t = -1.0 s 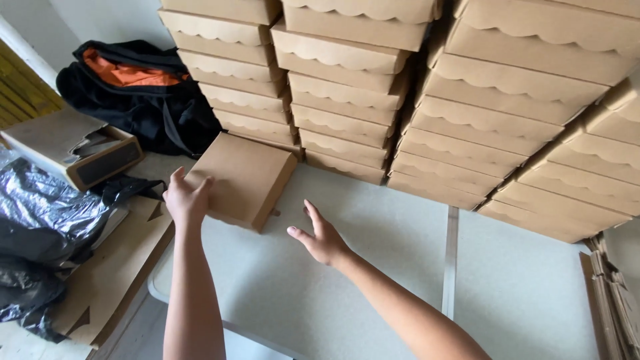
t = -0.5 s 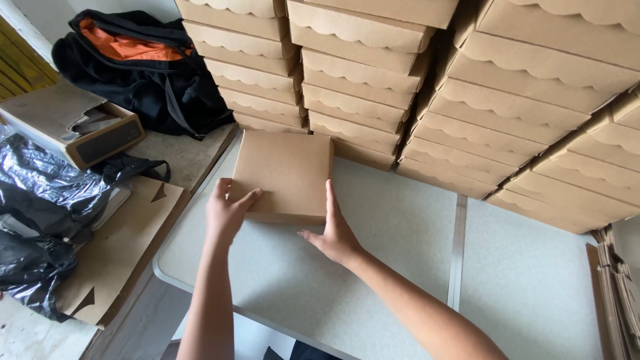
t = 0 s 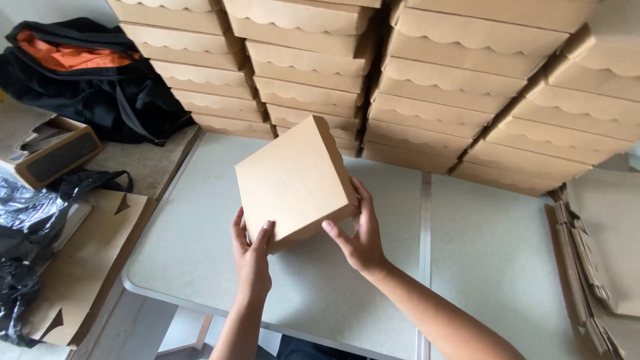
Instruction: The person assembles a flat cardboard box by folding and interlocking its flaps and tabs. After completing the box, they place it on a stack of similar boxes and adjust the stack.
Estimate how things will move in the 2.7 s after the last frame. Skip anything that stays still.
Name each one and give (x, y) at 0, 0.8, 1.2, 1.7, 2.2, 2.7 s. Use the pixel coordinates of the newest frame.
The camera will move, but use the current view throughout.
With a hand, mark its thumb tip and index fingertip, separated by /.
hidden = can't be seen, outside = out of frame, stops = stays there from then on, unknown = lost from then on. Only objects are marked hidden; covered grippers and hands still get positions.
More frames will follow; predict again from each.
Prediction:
brown cardboard box with scalloped lid: (296, 182) (454, 190) (580, 202) outside outside hidden
left hand: (266, 222)/(243, 208) (388, 226)/(363, 184) (488, 234)/(448, 167) (535, 269)/(537, 256) (474, 250)/(468, 242) (445, 226)/(444, 217)
right hand: (326, 222)/(352, 177) (458, 271)/(533, 254) (532, 264)/(628, 277) outside outside (602, 86)/outside

